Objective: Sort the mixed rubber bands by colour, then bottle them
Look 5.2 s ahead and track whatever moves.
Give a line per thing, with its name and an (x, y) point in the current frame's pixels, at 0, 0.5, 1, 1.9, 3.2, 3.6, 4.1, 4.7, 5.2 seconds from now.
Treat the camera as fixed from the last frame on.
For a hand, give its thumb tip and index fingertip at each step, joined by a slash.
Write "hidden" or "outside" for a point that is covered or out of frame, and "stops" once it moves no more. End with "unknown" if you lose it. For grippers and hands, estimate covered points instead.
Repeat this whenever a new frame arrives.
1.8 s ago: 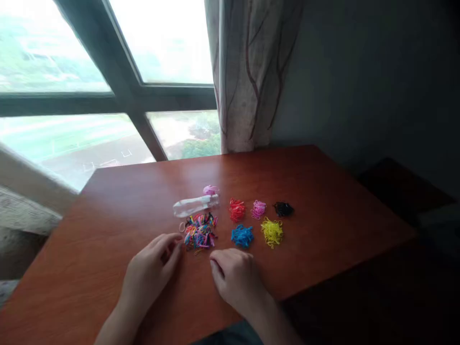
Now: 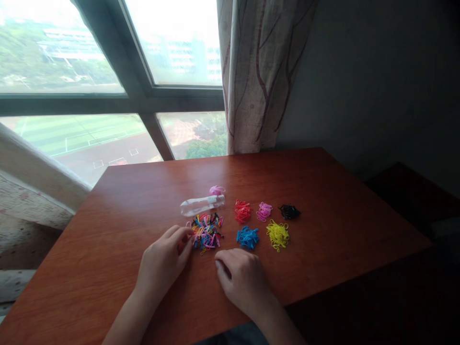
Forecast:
red rubber band: (193, 234) (202, 229) (243, 206) hidden hidden hidden hidden hidden hidden
black rubber band: hidden hidden hidden hidden (213, 248) (214, 252) (294, 217) hidden hidden
left hand: (192, 238)/(193, 237) (199, 233)/(200, 233) (240, 209)/(240, 212) (191, 254)/(195, 250) (192, 253)/(196, 250) (192, 254)/(196, 251) (192, 254)/(195, 250) (192, 253)/(195, 250) (193, 257)/(198, 254)
right hand: (222, 262)/(217, 266) (221, 263)/(216, 266) (221, 262)/(216, 264) (225, 257)/(217, 253) (220, 252)/(215, 255) (221, 255)/(217, 259) (298, 219)/(297, 220) (289, 221)/(287, 220) (225, 264)/(220, 269)

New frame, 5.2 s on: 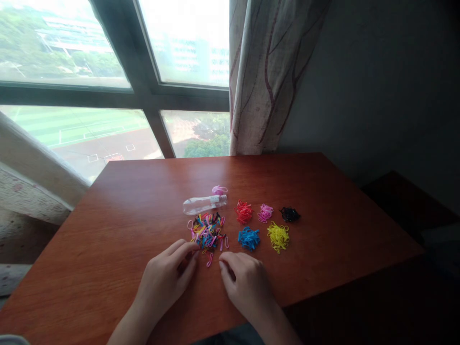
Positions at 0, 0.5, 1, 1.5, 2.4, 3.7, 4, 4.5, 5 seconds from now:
pink rubber band: (210, 260) (209, 259) (203, 254) (211, 242) (274, 209) hidden hidden hidden hidden
left hand: (195, 255)/(200, 252) (206, 267)/(207, 268) (198, 259)/(202, 256) (202, 249)/(201, 250) (262, 214)/(261, 216) (193, 253)/(195, 252) stops
right hand: (227, 263)/(221, 268) (228, 261)/(222, 266) (227, 263)/(222, 268) (227, 264)/(222, 269) (224, 264)/(220, 266) (230, 251)/(225, 251) (225, 252)/(220, 255) (226, 260)/(220, 265) (225, 261)/(219, 265)

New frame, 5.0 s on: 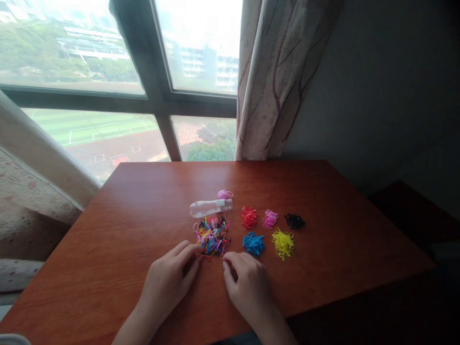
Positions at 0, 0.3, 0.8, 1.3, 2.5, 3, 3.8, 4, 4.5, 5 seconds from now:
red rubber band: (206, 257) (206, 256) (205, 253) (250, 212) hidden hidden hidden hidden hidden hidden
blue rubber band: hidden hidden hidden hidden (214, 249) (213, 248) (248, 251) (257, 249) (257, 249) hidden
left hand: (198, 257)/(202, 255) (199, 259)/(201, 258) (199, 258)/(201, 258) (243, 215)/(243, 218) (201, 252)/(205, 249) stops
right hand: (230, 265)/(224, 269) (230, 264)/(224, 268) (230, 264)/(224, 268) (230, 263)/(225, 268) (222, 255)/(217, 253) (218, 251)/(213, 244) (254, 255)/(250, 257) (263, 252)/(260, 253) (263, 254)/(260, 254) (230, 267)/(224, 270)

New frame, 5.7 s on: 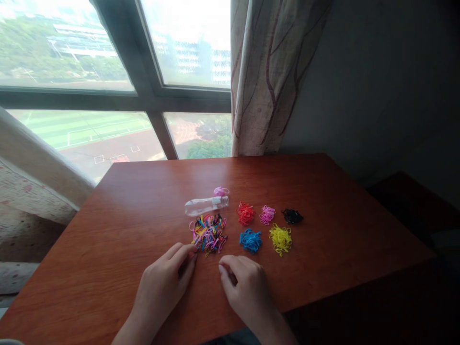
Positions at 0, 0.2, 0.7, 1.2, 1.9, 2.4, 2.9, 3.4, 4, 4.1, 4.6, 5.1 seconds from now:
black rubber band: (199, 250) (200, 250) (200, 251) (200, 252) (212, 260) (214, 262) (292, 222) (295, 217) hidden hidden hidden hidden
left hand: (193, 256)/(197, 252) (193, 255)/(197, 251) (193, 255)/(196, 254) (193, 258)/(196, 256) (203, 264)/(207, 263) (204, 266)/(211, 264) (202, 265)/(206, 263) (202, 264)/(206, 262) (201, 259)/(203, 258) (201, 259)/(204, 257) (202, 257)/(204, 256) (198, 257)/(202, 256)
right hand: (226, 266)/(222, 272) (226, 266)/(222, 272) (226, 266)/(222, 272) (226, 267)/(222, 273) (222, 268)/(219, 264) (224, 266)/(219, 270) (294, 227)/(294, 227) (300, 220)/(299, 219) (234, 265)/(227, 266) stops

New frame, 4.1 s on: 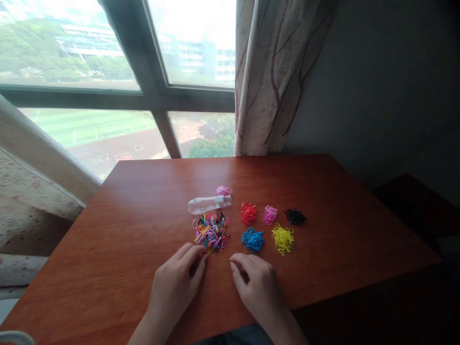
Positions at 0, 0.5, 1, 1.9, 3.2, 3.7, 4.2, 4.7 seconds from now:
left hand: (204, 257)/(206, 255) (204, 255)/(206, 254) (201, 254)/(204, 254) (196, 247)/(198, 246) (196, 249)/(199, 248) (198, 247)/(201, 240) (194, 246)/(196, 248) (196, 241)/(198, 240)

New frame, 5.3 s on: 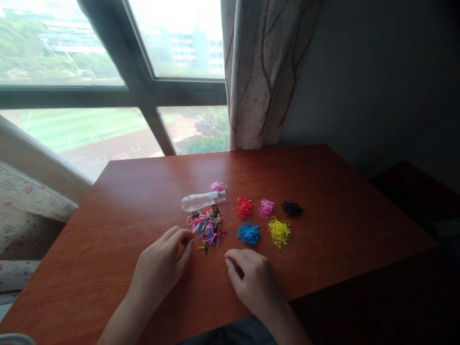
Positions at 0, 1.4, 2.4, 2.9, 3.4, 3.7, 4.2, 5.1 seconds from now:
pink rubber band: hidden hidden hidden (209, 244) (209, 245) (241, 226) (269, 204) (262, 209)
left hand: (191, 240)/(192, 241) (193, 226)/(196, 218) (192, 245)/(195, 244) stops
right hand: (232, 260)/(225, 263) (223, 247)/(227, 223) (221, 253)/(216, 251) (216, 250)/(214, 254) (219, 248)/(213, 251) (248, 232)/(244, 233) (274, 205)/(273, 208) (268, 214)/(267, 217)

